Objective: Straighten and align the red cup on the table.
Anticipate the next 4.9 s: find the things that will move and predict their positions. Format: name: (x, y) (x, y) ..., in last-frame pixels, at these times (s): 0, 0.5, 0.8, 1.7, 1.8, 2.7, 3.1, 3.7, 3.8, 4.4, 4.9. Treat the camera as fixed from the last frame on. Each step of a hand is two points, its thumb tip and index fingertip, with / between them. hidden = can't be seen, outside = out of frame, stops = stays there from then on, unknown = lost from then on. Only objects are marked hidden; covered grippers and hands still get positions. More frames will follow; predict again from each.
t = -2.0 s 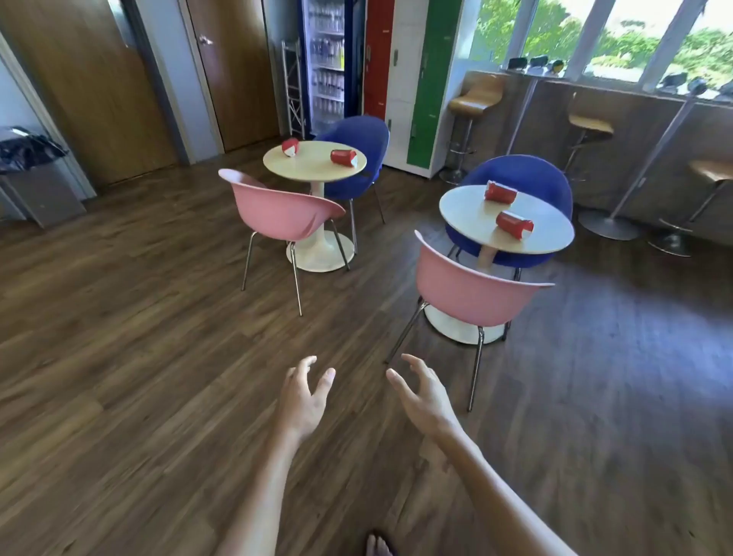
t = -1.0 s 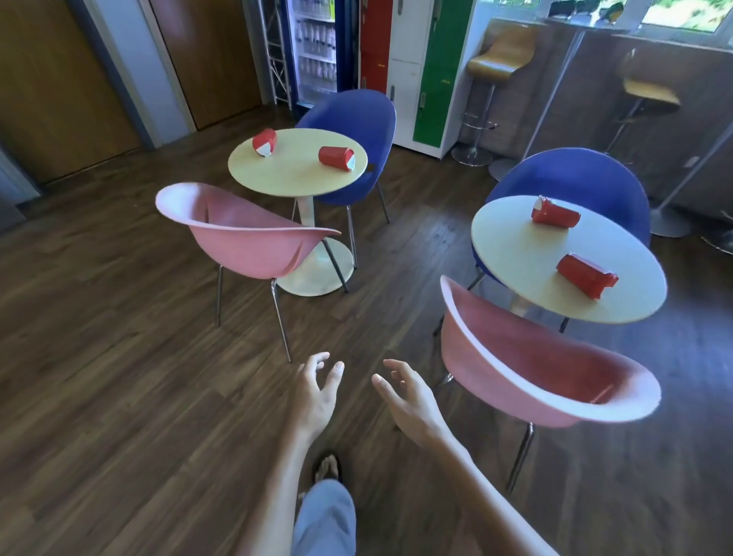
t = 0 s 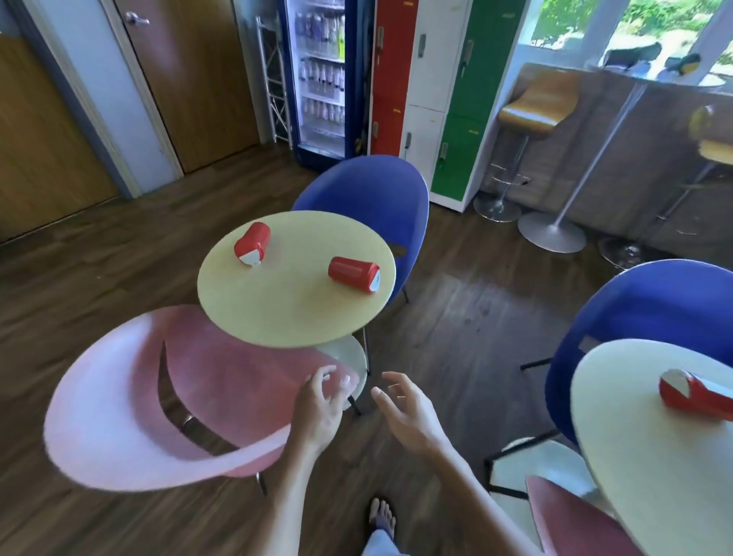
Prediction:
red cup with red and white lid: (354, 274) (354, 274) (354, 274) (358, 271) (355, 268) (326, 243) stops
red cup with red and white lid: (252, 243) (252, 243) (252, 243) (252, 243) (252, 243) (252, 243) (252, 243) (251, 238) (253, 238) (270, 234) (274, 231)
left hand: (344, 379)/(337, 370) (344, 280)/(336, 279) (336, 268)/(328, 265) (346, 254)/(338, 251) (342, 252)/(335, 251) (305, 236)/(318, 237) (281, 249)/(276, 260) (266, 239)/(238, 250) (268, 238)/(240, 248) (289, 220)/(256, 232) (296, 236)/(259, 240)
right hand: (373, 390)/(381, 376) (376, 285)/(382, 279) (367, 267)/(372, 253) (362, 280)/(360, 257) (357, 273)/(357, 253) (322, 232)/(328, 224) (289, 217)/(289, 216) (255, 237)/(248, 234) (256, 236)/(249, 232) (276, 219)/(269, 226) (321, 216)/(314, 219)

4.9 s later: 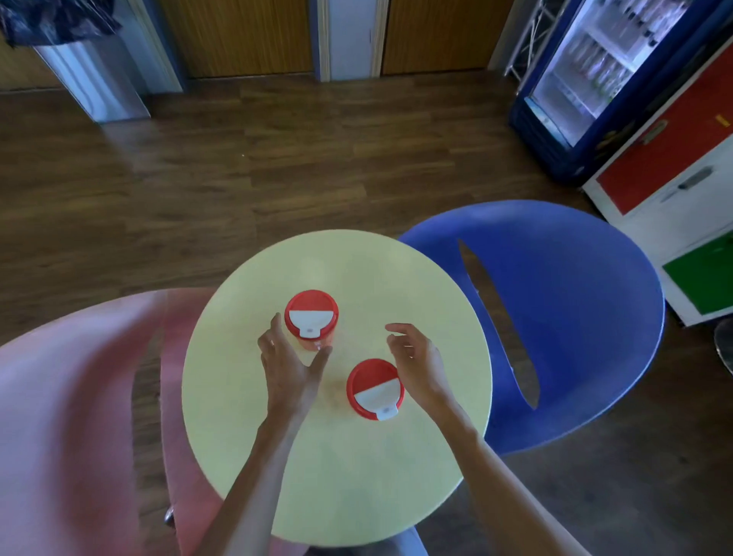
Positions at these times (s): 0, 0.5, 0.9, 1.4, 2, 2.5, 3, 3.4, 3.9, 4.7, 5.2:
red cup with red and white lid: (376, 389) (373, 389) (373, 389) (375, 390) (375, 390) (377, 381) (377, 379) (378, 324) (369, 304) stops
left hand: (334, 348)/(280, 319) (347, 324)/(287, 299) (332, 343)/(315, 276) (322, 356)/(282, 290) (325, 348)/(283, 296) (326, 350)/(288, 295) (329, 343)/(286, 299) (331, 340)/(291, 300) (335, 335)/(295, 296) stops
right hand: (395, 341)/(385, 332) (371, 373)/(373, 352) (367, 379)/(371, 355) (344, 420)/(406, 360) (344, 414)/(396, 382) (369, 416)/(397, 353) (345, 397)/(393, 370) (358, 350)/(386, 317) (354, 334)/(376, 296) (355, 339)/(378, 294) (359, 341)/(379, 292)

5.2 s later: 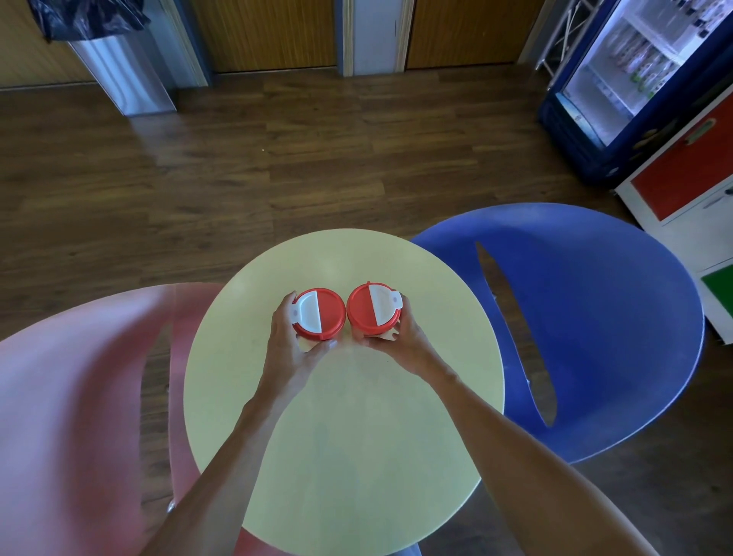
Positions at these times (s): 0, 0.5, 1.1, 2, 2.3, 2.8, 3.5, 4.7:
left hand: (338, 343)/(295, 295) (342, 390)/(298, 361) outside/(482, 554) outside outside outside unknown
right hand: (363, 347)/(386, 296) (396, 392)/(428, 357) outside unknown

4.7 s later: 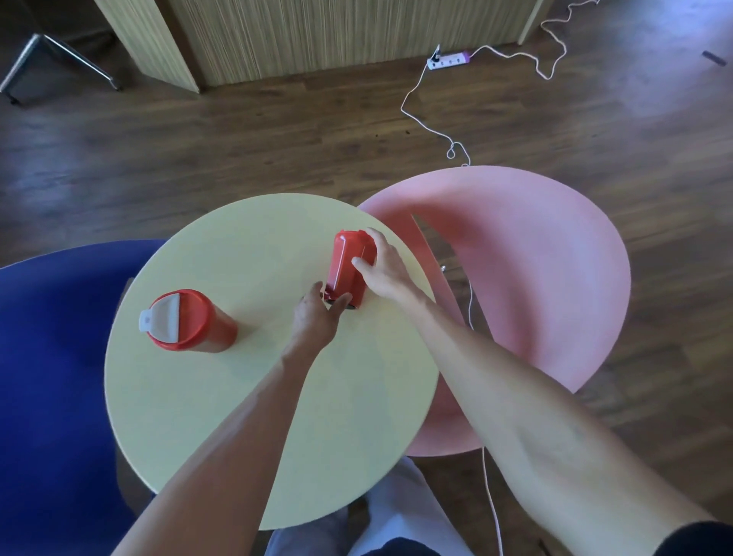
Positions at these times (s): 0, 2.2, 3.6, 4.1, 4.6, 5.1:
red cup with red and white lid: (188, 321) (221, 296) (220, 302) (223, 303) (223, 303) hidden
red cup with red and white lid: (349, 268) (309, 282) (292, 285) (285, 291) stops
left hand: (346, 293)/(322, 287) (255, 309)/(211, 298) (262, 318)/(213, 299) (287, 381)/(244, 362) (488, 395)/(460, 359) (705, 384)/(678, 347)
right hand: (357, 259)/(367, 231) (286, 317)/(321, 278) (257, 317)/(293, 270) (324, 356)/(358, 325) (532, 400)/(543, 382) (725, 397)/(726, 384)

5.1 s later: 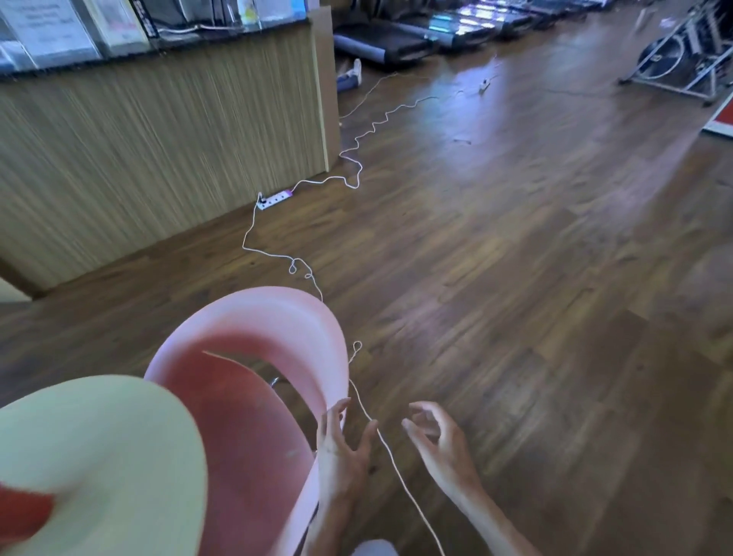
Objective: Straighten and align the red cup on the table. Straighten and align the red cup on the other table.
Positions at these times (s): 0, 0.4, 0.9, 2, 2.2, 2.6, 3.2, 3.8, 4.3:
left hand: (378, 420)/(353, 397) (397, 321)/(379, 306) (353, 247)/(342, 247) (198, 195)/(195, 200) (141, 193)/(139, 199) (37, 215)/(34, 223) outside outside outside
right hand: (403, 422)/(407, 408) (403, 313)/(403, 306) (366, 241)/(365, 239) (216, 192)/(215, 195) (157, 192)/(155, 195) (49, 211)/(47, 215) outside outside outside

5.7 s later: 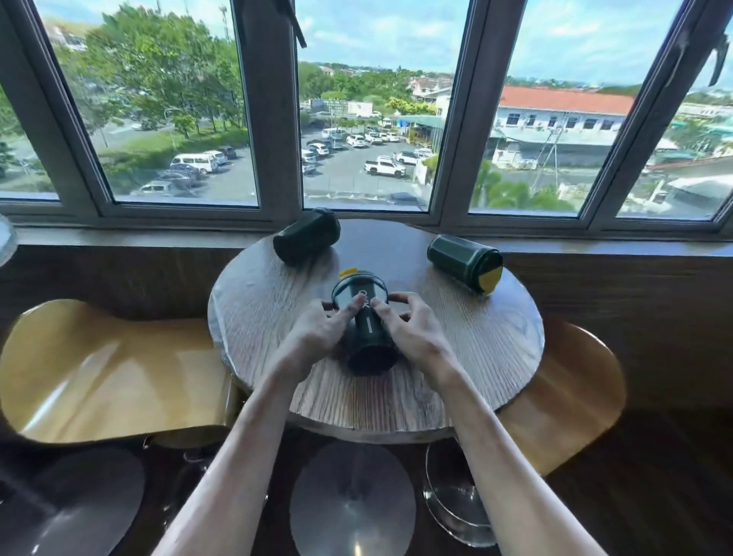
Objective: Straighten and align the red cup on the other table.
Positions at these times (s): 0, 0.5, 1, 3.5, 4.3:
dark green cup with yellow lid flap: (364, 322) (394, 279) (399, 274) stops
left hand: (373, 296)/(360, 324) (402, 291)/(370, 248) (389, 303)/(359, 258) (390, 336)/(388, 321) (454, 275)/(471, 229)

